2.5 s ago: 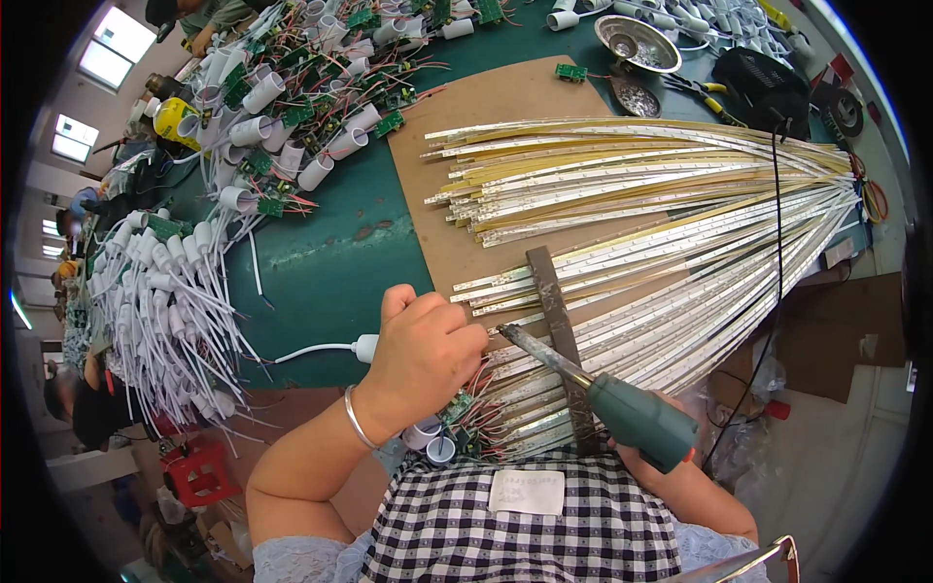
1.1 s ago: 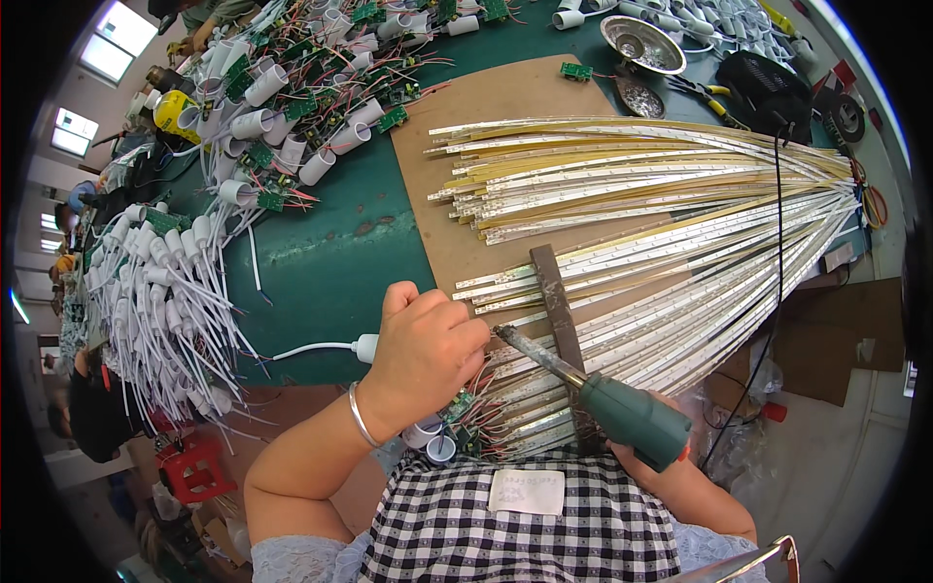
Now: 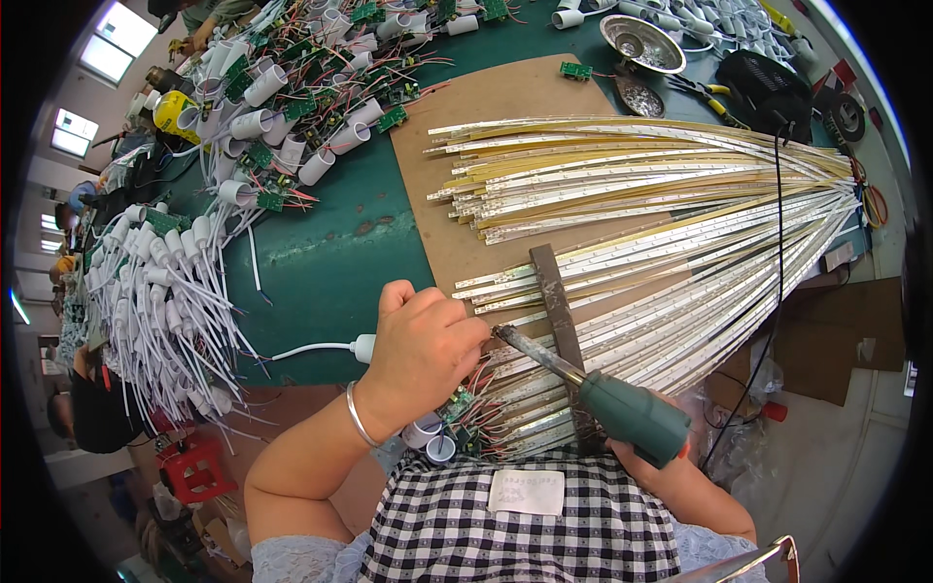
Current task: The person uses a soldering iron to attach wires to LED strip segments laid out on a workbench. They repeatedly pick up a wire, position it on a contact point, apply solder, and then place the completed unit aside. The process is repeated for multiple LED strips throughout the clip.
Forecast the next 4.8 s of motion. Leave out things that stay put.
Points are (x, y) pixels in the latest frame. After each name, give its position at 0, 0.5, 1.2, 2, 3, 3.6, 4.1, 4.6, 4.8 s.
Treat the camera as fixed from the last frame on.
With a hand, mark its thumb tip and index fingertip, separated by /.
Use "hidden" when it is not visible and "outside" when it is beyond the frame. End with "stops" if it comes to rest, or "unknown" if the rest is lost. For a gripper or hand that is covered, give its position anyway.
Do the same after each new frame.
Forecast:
green soldering gun: (624, 411) (664, 402) (659, 403) (641, 406) (635, 412) (626, 408) (659, 406) (665, 404) (667, 405)
right hand: (604, 442)/(607, 412) (633, 435)/(627, 404) (633, 437)/(633, 387) (609, 441)/(612, 415) (606, 446)/(609, 414) (604, 442)/(611, 407) (629, 436)/(625, 403) stops

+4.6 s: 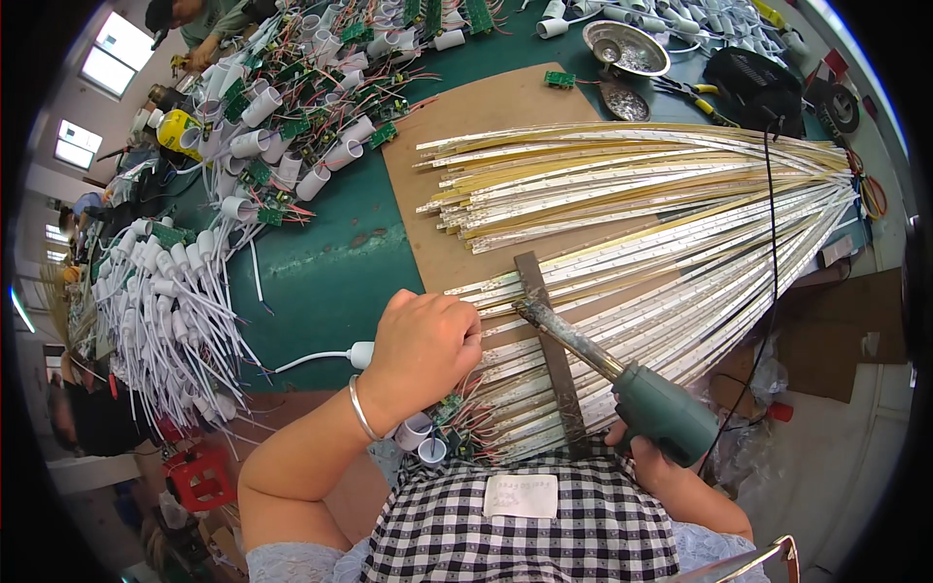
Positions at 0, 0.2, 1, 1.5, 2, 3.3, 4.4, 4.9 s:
green soldering gun: (656, 407) (659, 407) (714, 427) (714, 355) (709, 352) (700, 362) (706, 344) (707, 348)
white lamp socket with cable and circuit board: (363, 354) (363, 355) (372, 372) (360, 374) stops
left hand: (469, 338)/(466, 336) (469, 338)/(466, 336) (480, 351)/(475, 349) (479, 319)/(468, 308) (471, 307)/(463, 293) (482, 384)/(481, 335) (456, 353)/(459, 340) (298, 215)/(305, 205)
right hand: (626, 437)/(621, 403) (626, 437)/(621, 408) (675, 468)/(679, 407) (688, 406)/(685, 344) (686, 398)/(680, 347) (676, 410)/(674, 356) (683, 389)/(670, 356) (681, 395)/(672, 360)

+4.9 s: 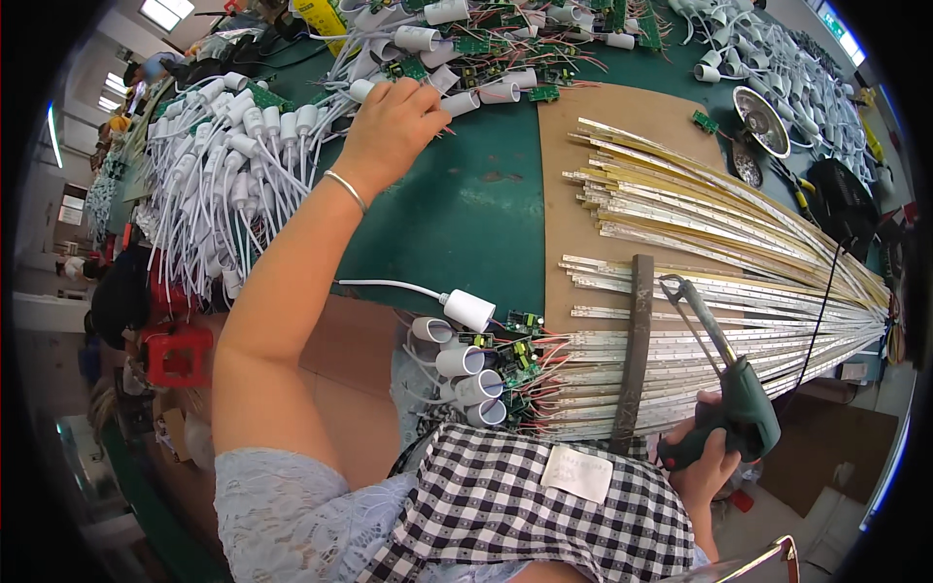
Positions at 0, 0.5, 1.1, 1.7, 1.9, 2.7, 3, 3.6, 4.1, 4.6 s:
green soldering gun: (745, 398) (732, 396) (750, 383) (739, 397) (725, 419) (669, 438) stops
white lamp socket with cable and circuit board: (364, 92) (460, 179) (461, 209) (461, 244) (461, 256) (478, 261) stops
left hand: (430, 128)/(442, 121) (510, 242)/(525, 243) (519, 100)/(512, 86) (503, 216)/(502, 211) (543, 308)/(547, 300) (543, 322)/(560, 319) (541, 321)/(558, 316) (542, 318)/(560, 313) stops
right hand: (713, 429)/(711, 399) (710, 420)/(705, 390) (728, 408)/(717, 384) (708, 428)/(708, 393) (696, 450)/(700, 406) (635, 461)/(640, 433) stops

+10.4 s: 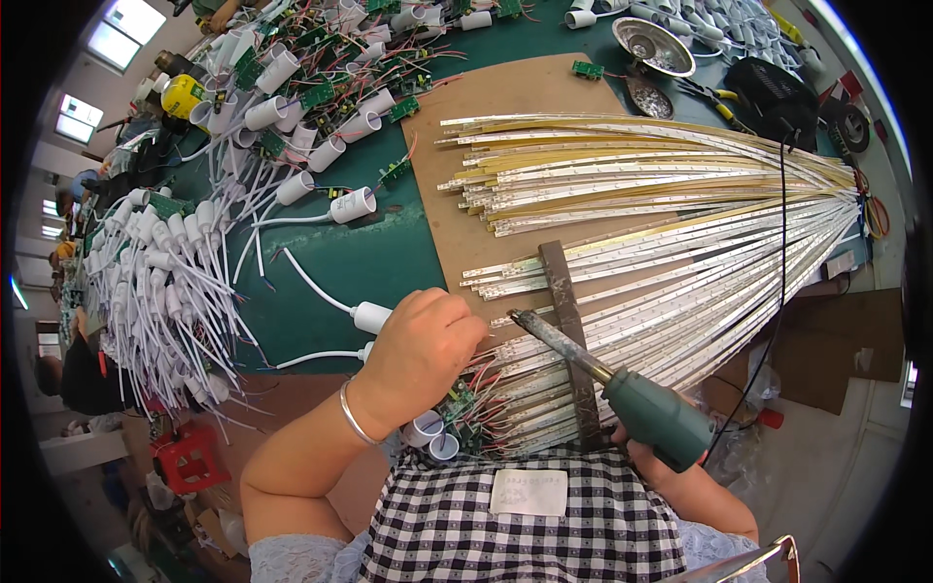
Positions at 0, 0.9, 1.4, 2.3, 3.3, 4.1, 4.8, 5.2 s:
green soldering gun: (649, 411) (644, 412) (632, 414) (652, 414) (690, 374) (683, 379) (645, 409) (635, 407)
white lamp socket with cable and circuit board: (351, 206) (351, 206) (351, 206) (351, 206) hidden (371, 293) (378, 297) (377, 298)
left hand: (468, 341)/(479, 334) (469, 342)/(469, 337) (470, 339)/(469, 336) (471, 340)/(468, 338) (435, 181)/(412, 177) (470, 317)/(465, 314) (480, 329)/(475, 328) (478, 331)/(476, 329)
right hand: (614, 441)/(612, 411) (614, 445)/(613, 416) (606, 455)/(612, 412) (618, 444)/(611, 423) (664, 414)/(654, 366) (656, 423)/(650, 373) (620, 444)/(622, 409) (612, 445)/(618, 400)

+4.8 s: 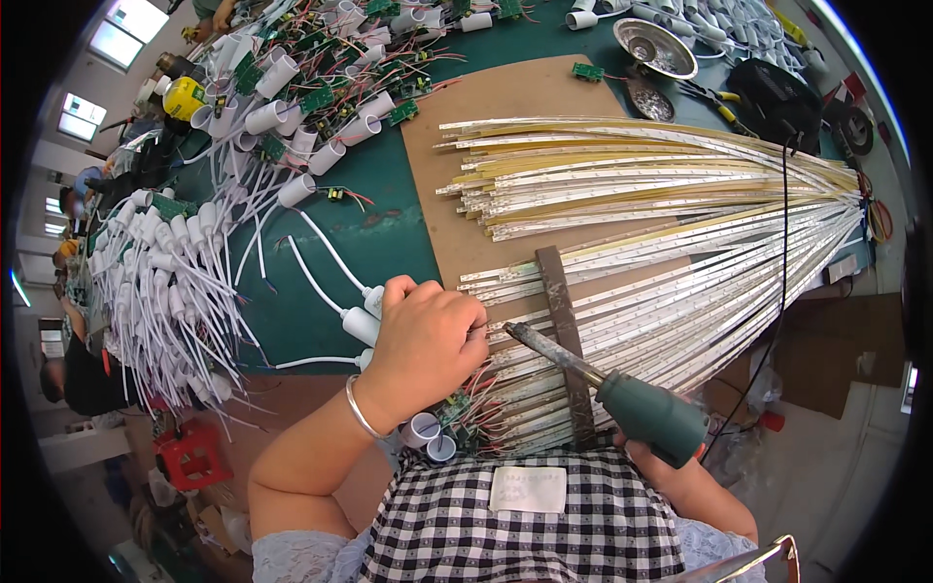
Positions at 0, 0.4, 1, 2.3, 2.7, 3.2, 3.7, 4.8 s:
green soldering gun: (641, 412) (631, 410) (633, 411) (660, 396) (657, 401) (639, 405) (655, 411) (634, 407)
right hand: (616, 447)/(619, 413) (608, 448)/(615, 404) (611, 446)/(618, 401) (636, 431)/(633, 384) (630, 435)/(629, 393) (613, 444)/(612, 415) (627, 442)/(627, 413) (611, 447)/(613, 412)

